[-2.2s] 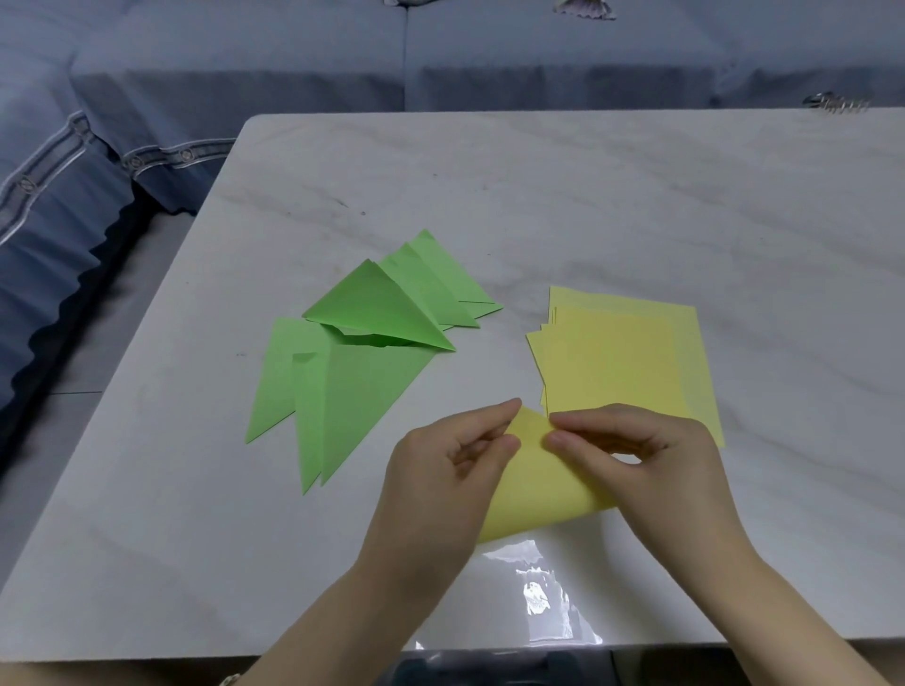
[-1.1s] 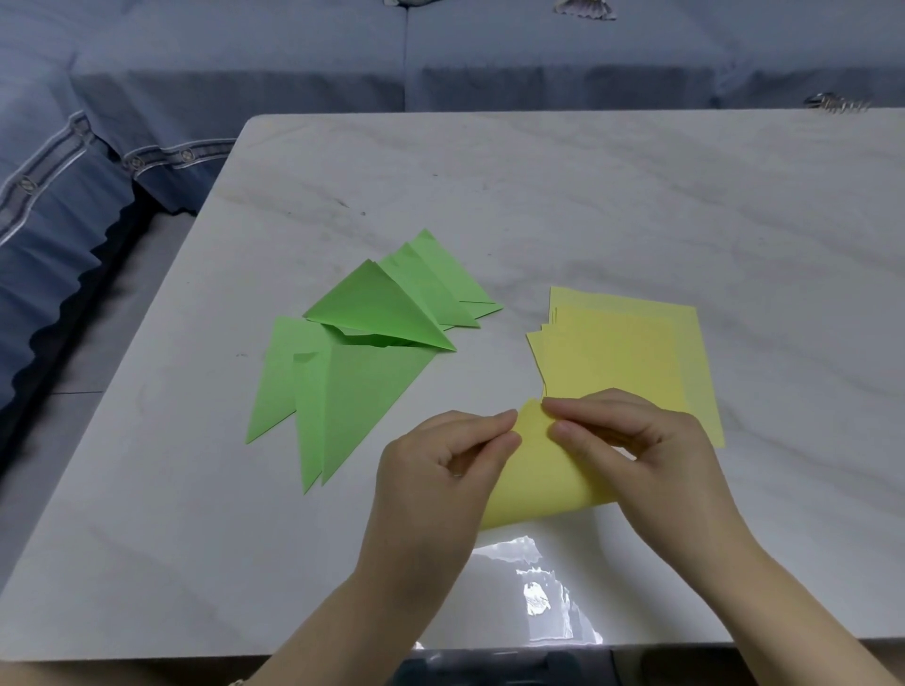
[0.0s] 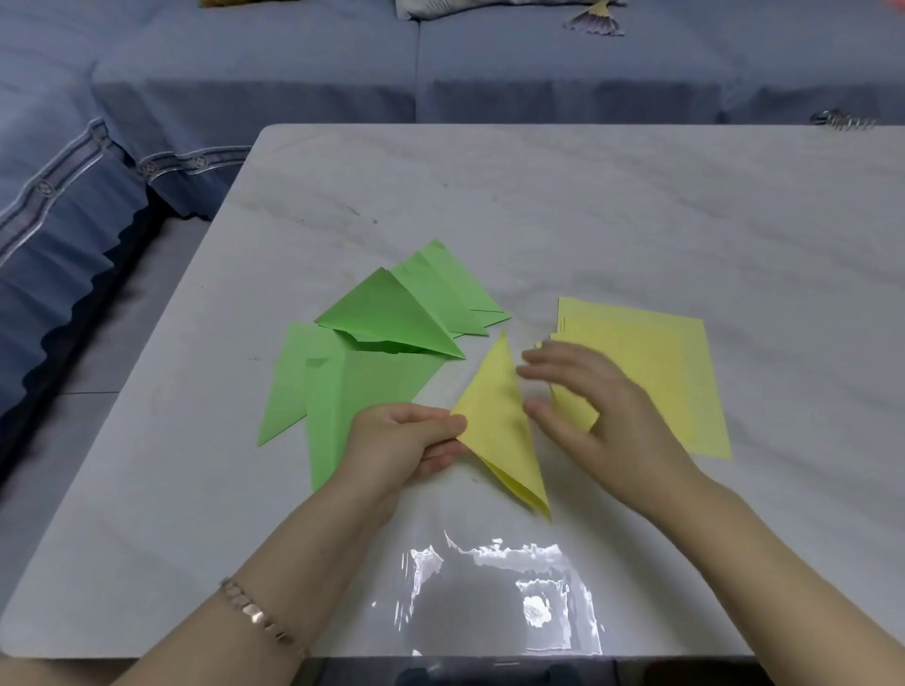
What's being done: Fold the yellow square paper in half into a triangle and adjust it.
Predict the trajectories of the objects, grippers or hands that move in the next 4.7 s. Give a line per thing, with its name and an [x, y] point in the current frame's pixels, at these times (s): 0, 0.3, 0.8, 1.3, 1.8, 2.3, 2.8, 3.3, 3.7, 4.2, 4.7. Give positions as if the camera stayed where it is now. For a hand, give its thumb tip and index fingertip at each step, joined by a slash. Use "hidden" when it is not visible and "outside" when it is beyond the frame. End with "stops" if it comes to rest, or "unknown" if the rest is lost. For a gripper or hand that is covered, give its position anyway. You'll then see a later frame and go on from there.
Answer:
yellow paper sheet: [501, 424] [489, 452] [493, 450] [494, 450] [494, 460] [496, 458] [498, 462] [486, 457] [415, 395] [395, 404] [395, 404]
yellow paper sheet: [629, 365] [629, 365] [629, 365] [629, 365] [629, 365] [629, 365] [629, 365] [629, 365] [628, 383] [614, 399] [513, 475]
left hand: [472, 422]/[464, 420] [457, 447]/[447, 444] [442, 443]/[452, 448] [442, 447]/[453, 452] [438, 449]/[451, 457] [438, 451]/[444, 442] [440, 449]/[445, 444] [437, 434]/[437, 430] [376, 381]/[381, 352] [515, 423]/[517, 433] [474, 467]/[485, 426]
right hand: [524, 393]/[510, 369] [508, 476]/[493, 475] [524, 455]/[520, 466] [494, 384]/[494, 372] [530, 444]/[524, 436] [514, 467]/[507, 472] [503, 495]/[511, 449] [510, 562]/[508, 463] [570, 458]/[586, 397] [601, 435]/[602, 459] [533, 533]/[523, 505]

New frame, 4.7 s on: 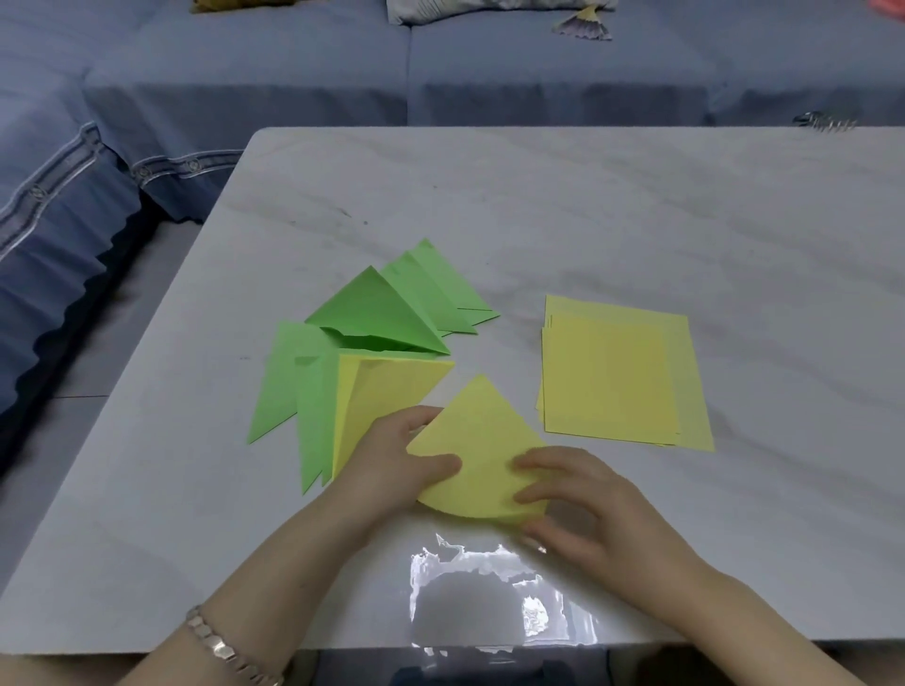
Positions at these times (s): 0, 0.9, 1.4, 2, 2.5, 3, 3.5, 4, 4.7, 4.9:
yellow paper sheet: [482, 455] [505, 500] [550, 405] [521, 428] [541, 453] [547, 455] [549, 459] [524, 473] [485, 444] [485, 449]
left hand: [461, 460]/[471, 420] [515, 445]/[513, 421] [444, 371]/[486, 410] [476, 437]/[514, 401] [516, 418]/[532, 445] [534, 426]/[559, 379] [528, 428]/[561, 385] [525, 408]/[537, 387] [452, 432]/[446, 421] [450, 428]/[451, 419]
right hand: [515, 522]/[508, 496] [536, 430]/[537, 442] [585, 412]/[573, 408] [539, 448]/[545, 447] [548, 419]/[556, 429] [553, 406]/[559, 396] [548, 414]/[557, 402] [536, 423]/[536, 412] [488, 452]/[483, 462] [490, 461]/[482, 467]

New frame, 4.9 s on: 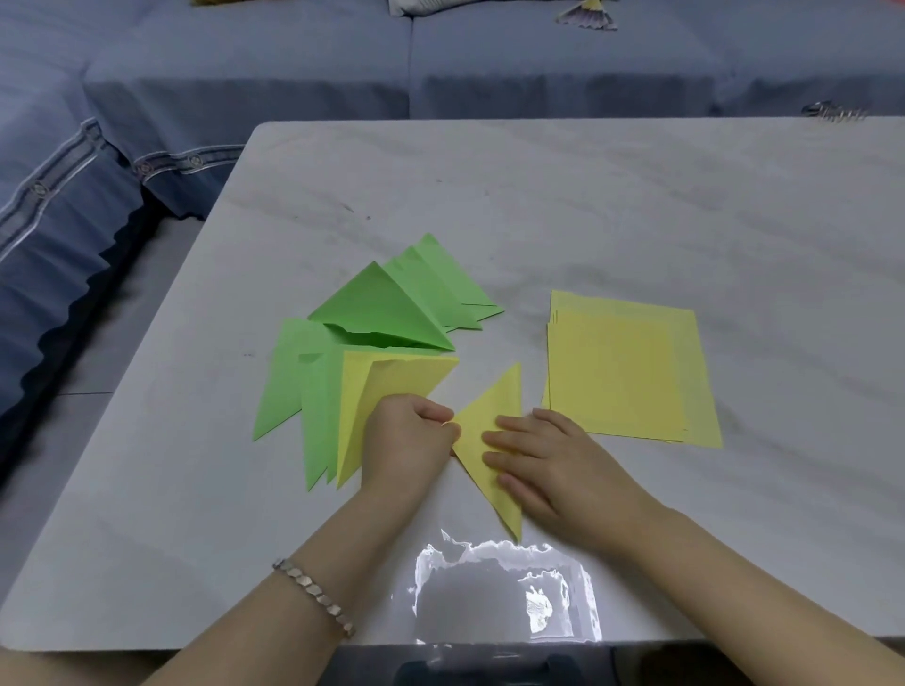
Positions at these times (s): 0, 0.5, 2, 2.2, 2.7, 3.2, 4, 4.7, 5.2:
yellow paper sheet: [491, 446] [495, 442] [482, 422] [430, 361] [425, 371] stops
yellow paper sheet: [615, 373] [615, 373] [615, 373] [615, 373] [630, 365] [652, 364] [557, 400] hidden hidden
left hand: [455, 425]/[456, 416] [443, 422]/[452, 407] [435, 378]/[444, 368] [390, 344]/[401, 318] [508, 430]/[525, 420] [580, 405]/[553, 389] [465, 468]/[486, 409] [531, 410]/[539, 400] [540, 406]/[552, 379]
right hand: [496, 459]/[487, 463] [523, 440]/[521, 449] [502, 538]/[513, 455] [569, 450]/[580, 415] [580, 416]/[615, 415] [589, 441]/[603, 406] [545, 470]/[530, 466] [555, 408]/[562, 409] [563, 407]/[577, 389]

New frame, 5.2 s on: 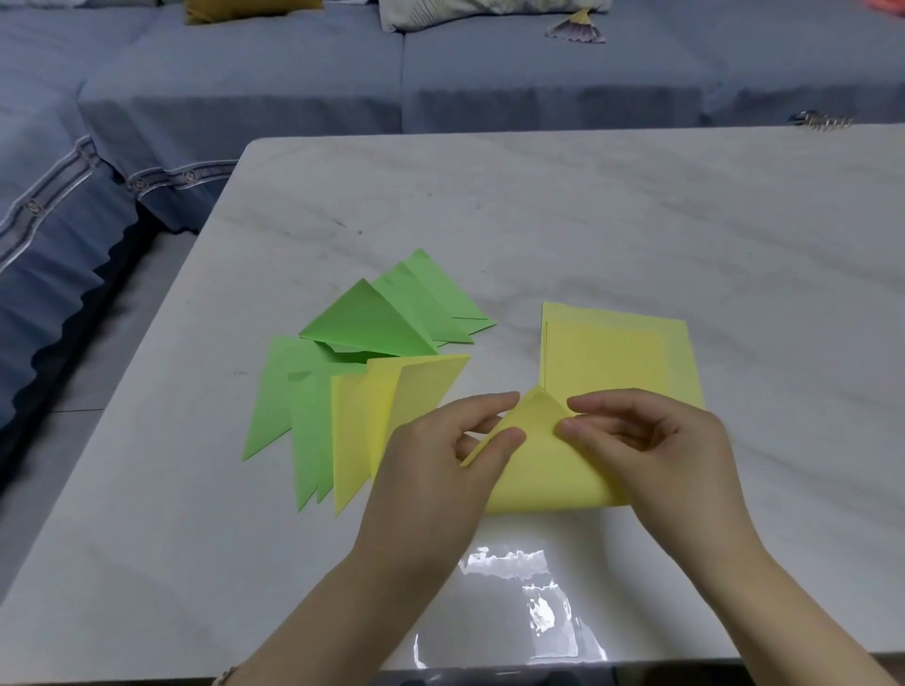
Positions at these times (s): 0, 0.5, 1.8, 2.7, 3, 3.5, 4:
yellow paper sheet: [544, 464] [550, 467] [484, 454] stops
left hand: [528, 425]/[538, 399] [531, 425]/[547, 390] [443, 439]/[452, 431] [438, 425]/[449, 420] [429, 434]/[444, 432] stops
right hand: [551, 425]/[563, 407] [559, 424]/[562, 407] [491, 467]/[486, 470] [508, 447]/[498, 447] [513, 429]/[514, 415] [508, 427]/[513, 414] [514, 494]/[515, 497]

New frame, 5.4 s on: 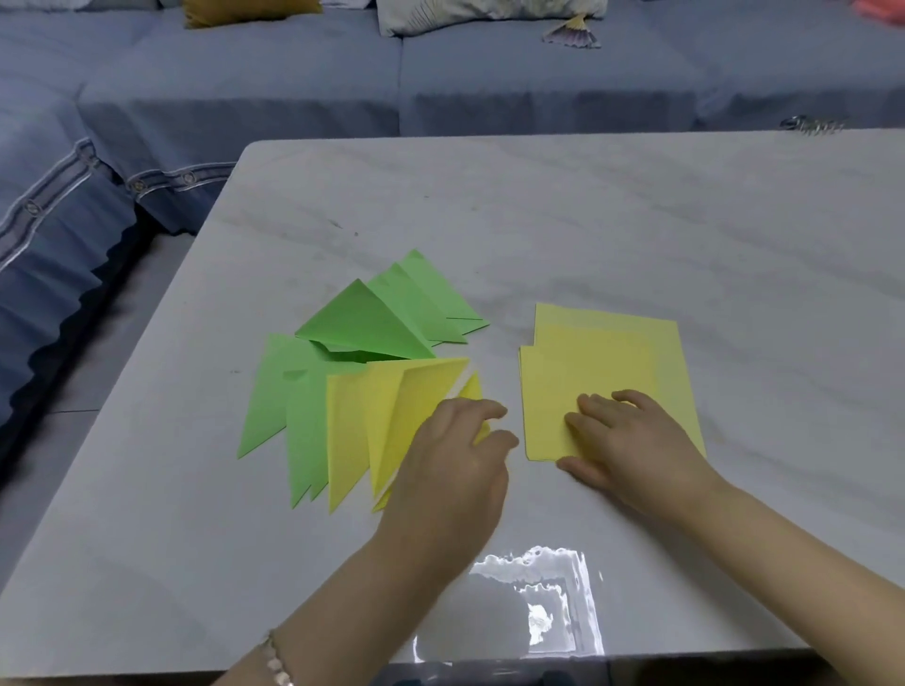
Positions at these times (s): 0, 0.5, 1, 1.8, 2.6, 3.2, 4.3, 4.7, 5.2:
yellow paper sheet: [397, 399] [378, 389] [356, 346] [358, 376] stops
yellow paper sheet: [441, 403] [426, 390] [370, 355] [396, 394] stops
yellow paper sheet: [590, 400] [589, 400] [587, 396] [594, 373] [573, 378] [557, 396] [522, 470] [533, 471] [533, 466]
left hand: [484, 452]/[503, 443] [445, 488]/[443, 451] [359, 355]/[320, 315] [529, 404]/[534, 412] [513, 409]/[523, 410] [489, 420]/[496, 412] [514, 431]/[511, 467] [517, 449]/[534, 405] [517, 439]/[543, 396]
right hand: [564, 459]/[590, 445] [565, 479]/[582, 429] [535, 456]/[565, 436] [573, 423]/[593, 454] [576, 450]/[577, 438] [585, 431]/[567, 430] [521, 437]/[525, 440] [528, 431]/[541, 411] [538, 422]/[535, 407]

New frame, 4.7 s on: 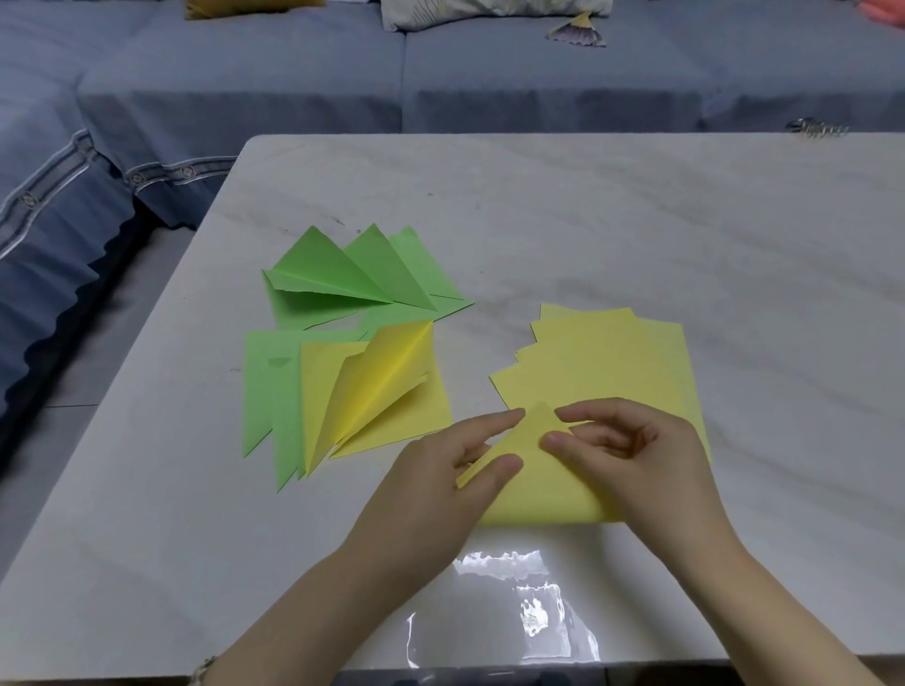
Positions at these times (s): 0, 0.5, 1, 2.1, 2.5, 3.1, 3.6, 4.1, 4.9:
yellow paper sheet: [543, 478] [545, 473] [541, 472] [534, 478] [509, 515] [469, 471] stops
left hand: [525, 454]/[543, 409] [526, 444]/[554, 401] [516, 443]/[533, 408] [515, 435]/[534, 418] [497, 464]/[503, 447] [433, 471]/[426, 461] stops
right hand: [536, 436]/[550, 416] [547, 427]/[545, 412] [542, 424]/[552, 417] [542, 430]/[542, 424] [491, 461]/[479, 457] [487, 495]/[483, 497] [491, 476]/[491, 474] [476, 412]/[480, 410] [510, 588]/[499, 469]

